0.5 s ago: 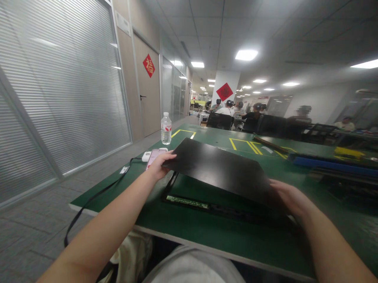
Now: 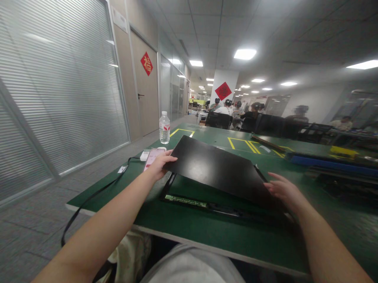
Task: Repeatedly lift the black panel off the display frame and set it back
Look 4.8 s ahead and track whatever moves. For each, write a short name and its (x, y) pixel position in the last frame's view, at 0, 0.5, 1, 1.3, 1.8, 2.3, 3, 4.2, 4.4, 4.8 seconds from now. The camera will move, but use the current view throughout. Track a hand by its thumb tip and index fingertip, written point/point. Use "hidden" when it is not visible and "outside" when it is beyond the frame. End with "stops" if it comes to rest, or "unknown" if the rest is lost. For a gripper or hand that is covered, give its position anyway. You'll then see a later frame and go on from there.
black flat panel: (217, 168) (220, 175) (219, 173) (218, 173) (217, 174) (217, 174) (219, 176) stops
left hand: (177, 160)/(181, 152) (185, 172)/(185, 165) (183, 169)/(183, 161) (182, 168)/(182, 160) (182, 169)/(184, 162) (183, 170)/(184, 163) (184, 171)/(185, 165) (185, 166)/(186, 161) (185, 167)/(187, 160) (185, 168)/(183, 161)

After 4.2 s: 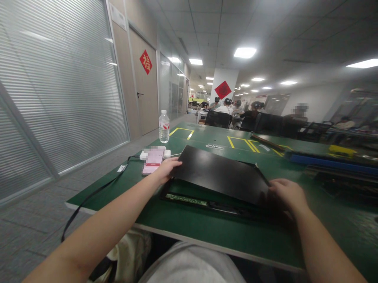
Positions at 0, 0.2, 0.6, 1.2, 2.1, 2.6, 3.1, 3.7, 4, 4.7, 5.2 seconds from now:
left hand: (185, 165)/(186, 159) (185, 165)/(187, 159) (185, 167)/(183, 160) (186, 167)/(184, 160) (185, 169)/(184, 163) (184, 175)/(182, 170) (183, 176)/(181, 170) (183, 176)/(182, 171) (183, 176)/(182, 172) (181, 176)/(179, 173) (178, 173)/(181, 173)

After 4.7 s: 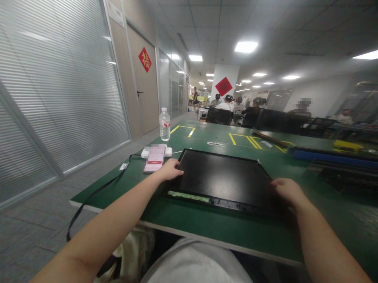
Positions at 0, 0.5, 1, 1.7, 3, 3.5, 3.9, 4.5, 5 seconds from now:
left hand: (183, 173)/(181, 171) (180, 170)/(182, 170) (174, 168)/(183, 170) (174, 168)/(182, 169) (182, 192)/(196, 175) (184, 178)/(188, 170) (174, 169)/(182, 166) stops

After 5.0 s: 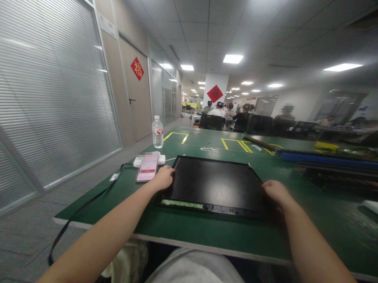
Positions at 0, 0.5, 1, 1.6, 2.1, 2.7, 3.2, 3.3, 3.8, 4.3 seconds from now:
black flat panel: (214, 182) (215, 183) (215, 179) (215, 179) (214, 179) (213, 180) (213, 179) (214, 179) (213, 175) (213, 171)
left hand: (169, 175)/(175, 172) (169, 177)/(177, 171) (173, 172)/(177, 162) (178, 167)/(175, 161) (178, 169)/(178, 165) (176, 171)/(179, 166) (180, 172)/(179, 168) (181, 172)/(179, 168) (182, 167)/(180, 159) (178, 162)/(176, 154)
right hand: (266, 191)/(260, 190) (265, 191)/(260, 190) (264, 190)/(261, 191) (264, 190)/(261, 190) (265, 190)/(260, 190) (266, 191)/(260, 189) (267, 191)/(260, 189) (267, 191)/(260, 189) (260, 181)/(260, 178) (258, 179)/(258, 180)

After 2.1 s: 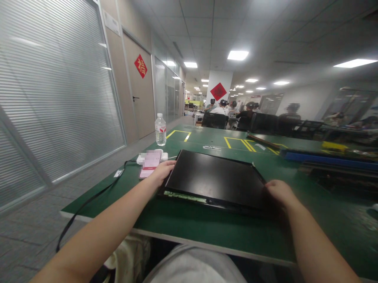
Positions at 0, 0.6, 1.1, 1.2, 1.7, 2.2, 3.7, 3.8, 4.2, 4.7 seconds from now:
black flat panel: (216, 178) (216, 178) (216, 178) (216, 177) (216, 174) (215, 169) hidden (283, 170) (291, 173) (288, 174)
left hand: (181, 167)/(181, 163) (179, 168)/(181, 164) (183, 170)/(181, 166) (183, 170)/(181, 166) (185, 164)/(183, 156) (181, 159)/(179, 152) (184, 176)/(185, 170) (184, 177)/(186, 172) stops
right hand: (268, 190)/(263, 189) (270, 191)/(264, 188) (270, 191)/(264, 189) (270, 191)/(263, 189) (263, 180)/(264, 178) (262, 179)/(262, 180) unknown

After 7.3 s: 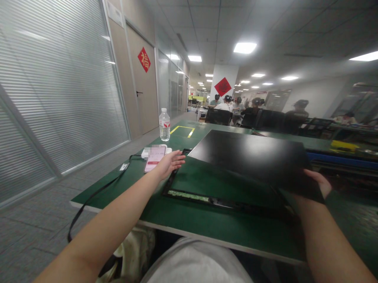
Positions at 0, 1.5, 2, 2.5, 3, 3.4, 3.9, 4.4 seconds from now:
black flat panel: (255, 157) (221, 165) (214, 165) (214, 166) (217, 171) stops
left hand: (180, 151)/(183, 154) (178, 152)/(182, 147) (177, 153)/(181, 146) (179, 155)/(182, 148) (184, 160)/(186, 155) (186, 161)/(187, 155) (186, 163)/(187, 159) (187, 163)/(186, 159)

